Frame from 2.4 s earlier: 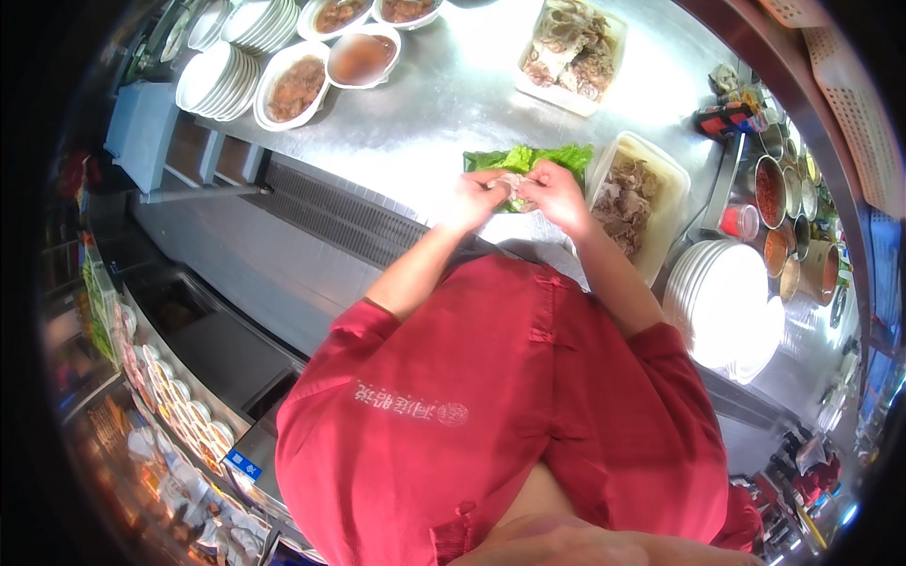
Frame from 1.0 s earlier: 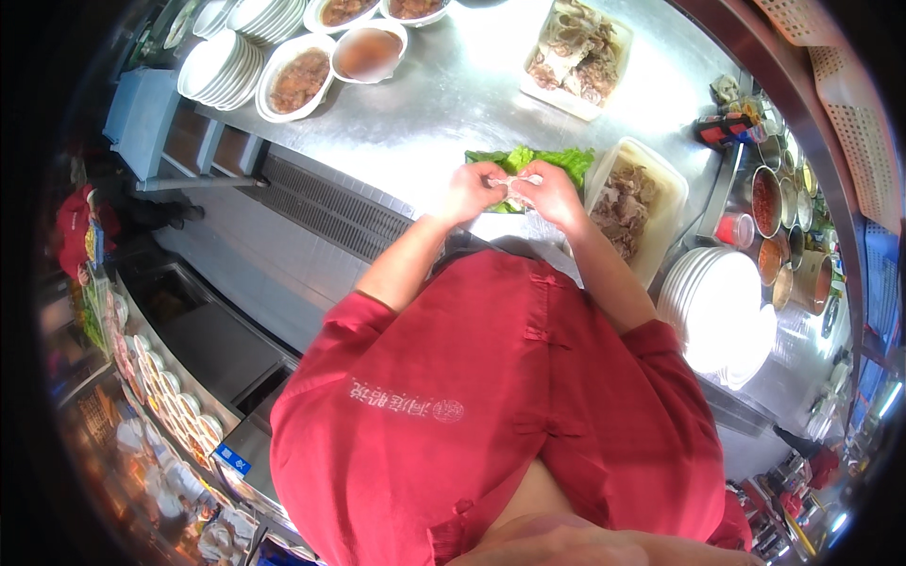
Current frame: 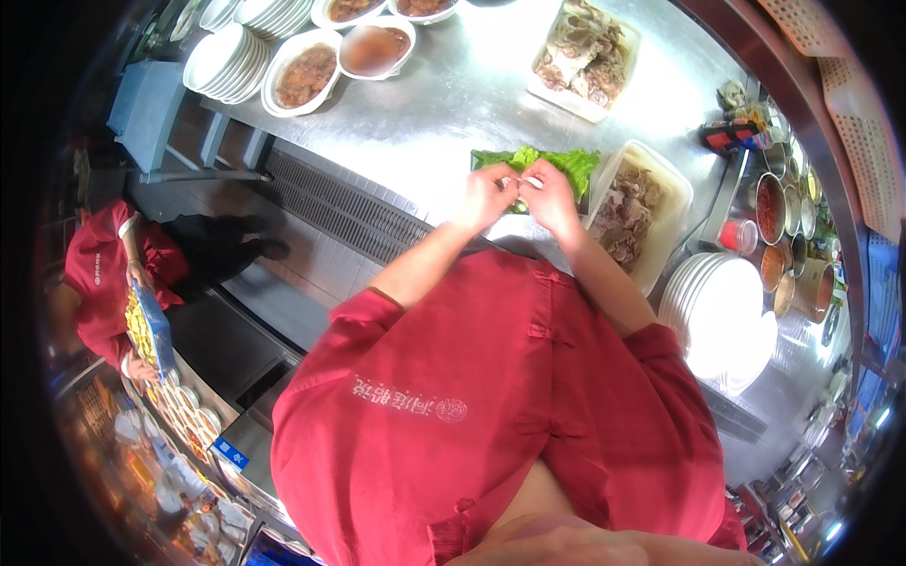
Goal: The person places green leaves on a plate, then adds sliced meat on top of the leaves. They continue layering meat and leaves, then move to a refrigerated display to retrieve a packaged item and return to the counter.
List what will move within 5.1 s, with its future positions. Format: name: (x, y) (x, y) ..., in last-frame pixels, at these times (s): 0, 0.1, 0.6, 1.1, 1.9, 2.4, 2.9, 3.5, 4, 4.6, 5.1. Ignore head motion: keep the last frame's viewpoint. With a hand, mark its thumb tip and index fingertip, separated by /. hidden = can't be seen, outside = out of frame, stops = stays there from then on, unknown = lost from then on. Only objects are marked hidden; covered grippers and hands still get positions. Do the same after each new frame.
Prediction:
piece of cooked meat: (520, 183) (518, 179) (486, 179) (514, 180) (512, 198) (516, 194) (550, 196) (530, 190) (530, 190) (530, 190) hidden
piece of cooked meat: hidden hidden hidden hidden hidden hidden hidden hidden hidden (626, 208) (566, 172)
left hand: (516, 184)/(515, 179) (515, 182)/(514, 177) (490, 176)/(491, 169) (522, 188)/(520, 180) (483, 196)/(486, 187) (494, 206)/(505, 188) (534, 203)/(536, 186) (487, 160)/(486, 155) (490, 204)/(497, 188) (540, 210)/(541, 202) (562, 173)/(567, 158)
right hand: (521, 184)/(525, 178) (521, 181)/(526, 176) (553, 174)/(552, 171) (518, 181)/(516, 162) (515, 209)/(520, 203) (611, 199)/(609, 186) (620, 216)/(617, 212) (528, 189)/(533, 180) (602, 206)/(610, 194) (622, 213)/(619, 204) (564, 188)/(564, 177)

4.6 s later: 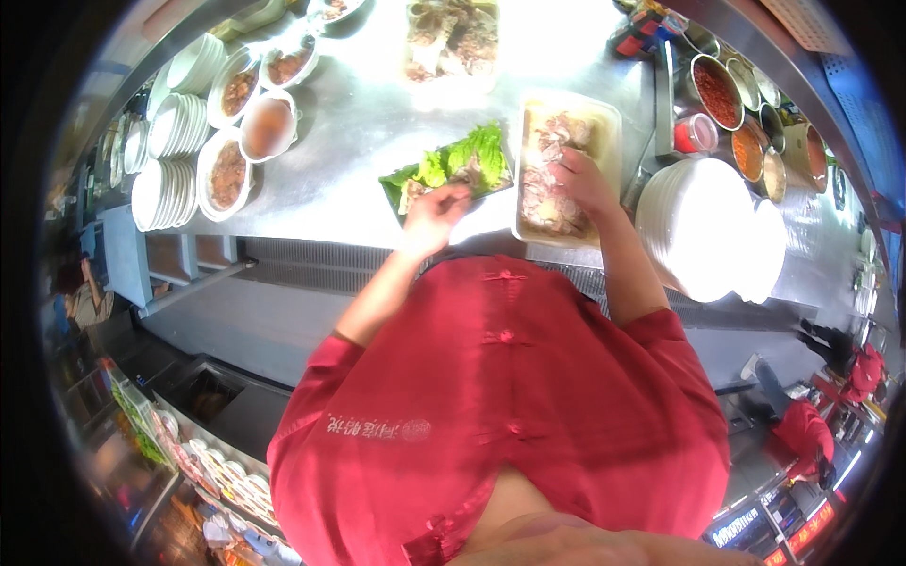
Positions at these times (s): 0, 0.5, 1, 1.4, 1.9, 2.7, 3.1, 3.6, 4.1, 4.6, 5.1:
piece of cooked meat: (556, 160) (475, 155) (462, 138) (462, 154) (474, 159) (474, 177) (474, 177) (474, 177) hidden hidden hidden
piece of cooked meat: hidden hidden hidden hidden hidden hidden hidden (549, 139) (486, 163) (465, 170) (474, 169)
left hand: (463, 204)/(464, 194) (466, 160)/(467, 142) (442, 138)/(440, 125) (449, 154)/(450, 148) (467, 166)/(467, 156) (400, 169)/(399, 164) (389, 153)/(390, 147) (457, 172)/(455, 163) (483, 171)/(479, 163) (461, 179)/(456, 163) (474, 186)/(470, 167)
right hand: (550, 169)/(547, 160) (475, 173)/(473, 161) (487, 147)/(490, 144) (487, 160)/(482, 148) (474, 166)/(477, 154) (580, 134)/(578, 130) (587, 132)/(592, 125) (550, 139)/(548, 125) (486, 171)/(487, 159) (550, 136)/(551, 125) (541, 152)/(544, 119)

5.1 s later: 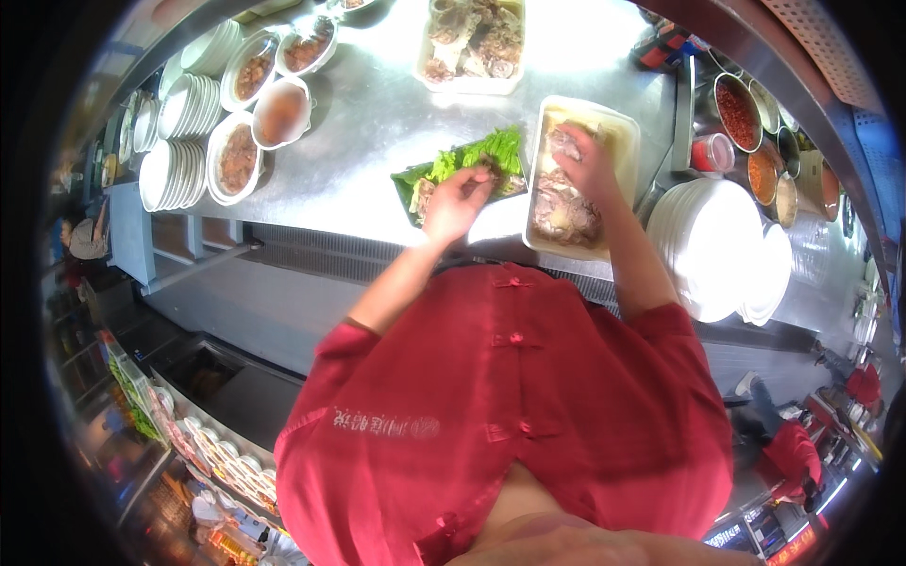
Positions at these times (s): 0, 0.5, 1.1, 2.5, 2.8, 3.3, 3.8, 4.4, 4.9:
piece of cooked meat: (563, 146) (484, 173) (463, 161) (465, 177) (470, 177) (467, 154) (481, 174) (485, 171) (497, 171)
left hand: (487, 189)/(484, 169) (482, 183)/(477, 174) (456, 165)/(452, 155) (461, 183)/(462, 170) (470, 185)/(467, 176) (442, 161)/(441, 155) (471, 177)/(474, 169) (435, 153)/(437, 148) (472, 165)/(479, 152)
right hand: (557, 159)/(562, 126) (490, 178)/(493, 165) (506, 178)/(506, 158) (469, 182)/(462, 158) (476, 181)/(472, 168) (504, 166)/(502, 160) (487, 183)/(490, 182) (521, 178)/(529, 176) (514, 171)/(505, 154)

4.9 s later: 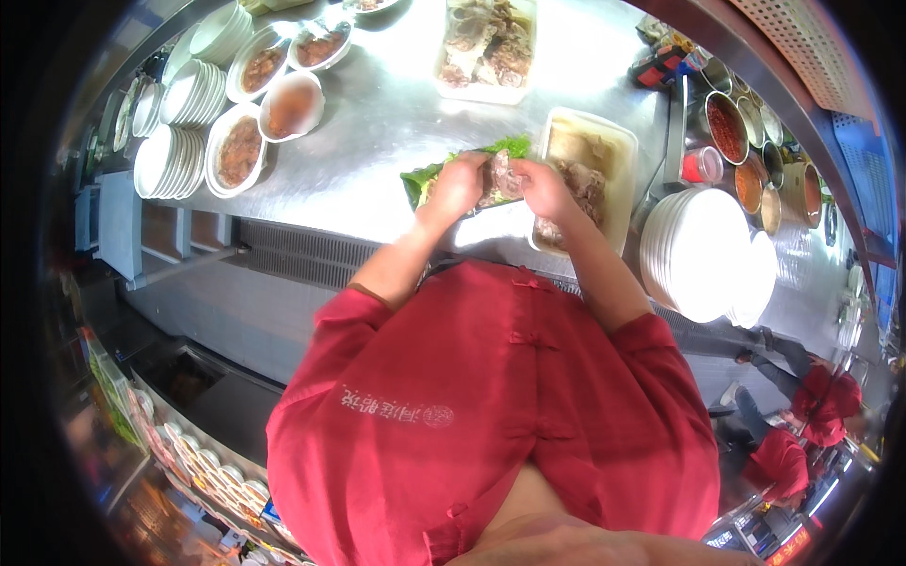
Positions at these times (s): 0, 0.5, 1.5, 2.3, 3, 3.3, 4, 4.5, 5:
piece of cooked meat: hidden (592, 216) (478, 183) (398, 190) (436, 186) (436, 186) (417, 192) (385, 197) (427, 186)
left hand: (480, 170)/(487, 158) (485, 186)/(490, 166) (485, 191)/(481, 169) (401, 189)/(398, 178) (437, 191)/(433, 183) (438, 190)/(432, 184) (419, 187)/(414, 183) (409, 180)/(403, 181) (435, 186)/(427, 180)
right hand: (519, 177)/(511, 161) (597, 215)/(598, 207) (494, 180)/(487, 171) (457, 184)/(452, 179) (445, 188)/(447, 179) (451, 185)/(454, 178) (436, 193)/(436, 177) (455, 190)/(455, 179) (442, 189)/(439, 180)

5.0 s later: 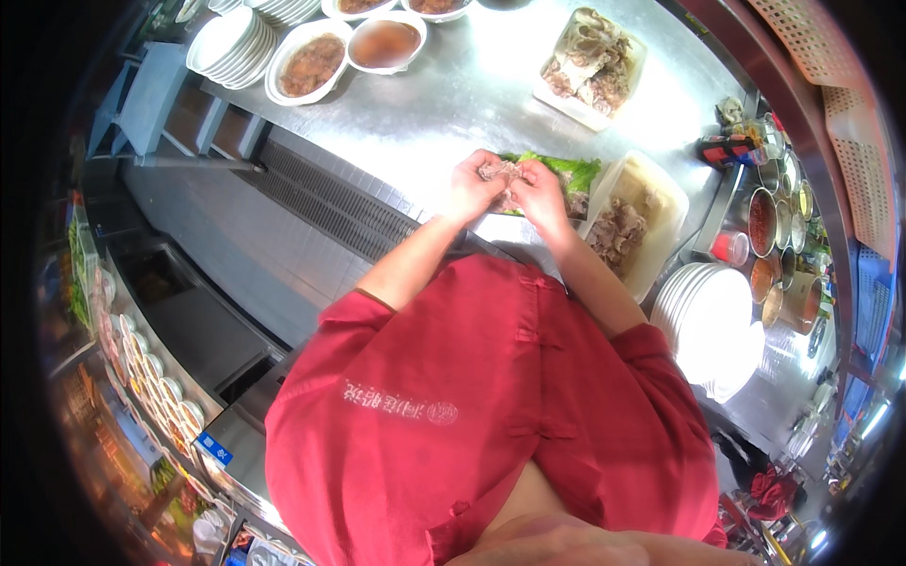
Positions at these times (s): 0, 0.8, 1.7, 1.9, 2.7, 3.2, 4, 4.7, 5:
piece of cooked meat: (504, 173) (487, 187) (494, 187) (501, 183) (502, 190) (502, 190) (502, 190) hidden hidden
piece of cooked meat: hidden hidden hidden hidden hidden hidden hidden (486, 206) (491, 183)
left hand: (505, 176)/(499, 167) (476, 182)/(475, 170) (481, 178)/(486, 168) (491, 186)/(493, 174) (482, 174)/(485, 166) (478, 176)/(488, 180) (472, 201)/(472, 207) (483, 207)/(481, 203) (487, 183)/(482, 168)
right hand: (509, 181)/(509, 172) (512, 191)/(506, 178) (513, 180)/(516, 163) (499, 189)/(498, 177) (515, 183)/(513, 179) (533, 178)/(534, 175) (513, 200)/(511, 191) (506, 213)/(511, 207) (521, 185)/(523, 165)

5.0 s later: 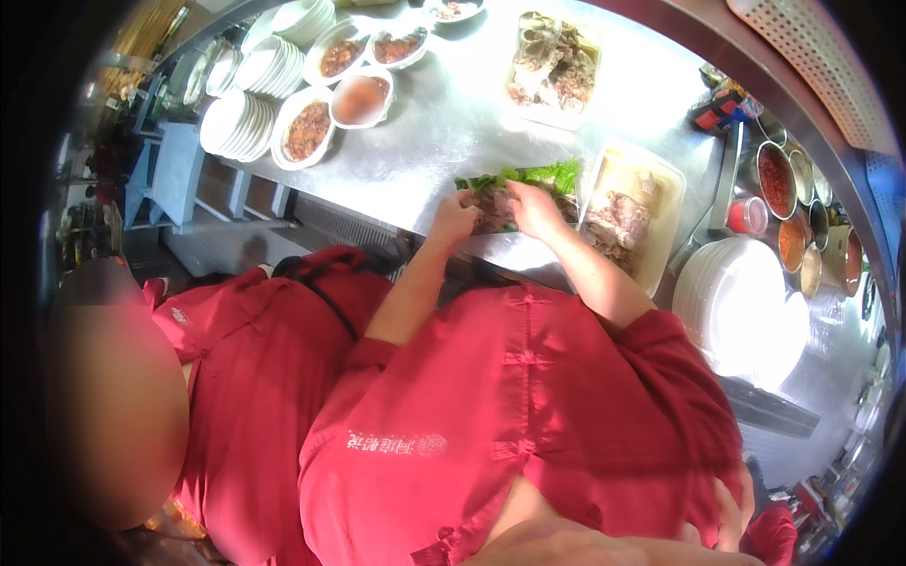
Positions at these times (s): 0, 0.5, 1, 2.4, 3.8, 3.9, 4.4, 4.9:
piece of cooked meat: hidden hidden hidden hidden (558, 192) (554, 188) (556, 194) (548, 208)
left hand: (476, 206)/(472, 193) (478, 208)/(484, 194) (482, 221)/(483, 213) (468, 211)/(466, 197) (560, 197)/(560, 181) (551, 197)/(553, 185) (535, 205)/(541, 179) (548, 219)/(549, 204)
right hand: (508, 202)/(508, 181) (487, 211)/(486, 201) (488, 226)/(490, 220) (491, 208)/(485, 201) (570, 188)/(563, 188) (553, 195)/(552, 189) (569, 196)/(567, 187) (552, 215)/(555, 210)

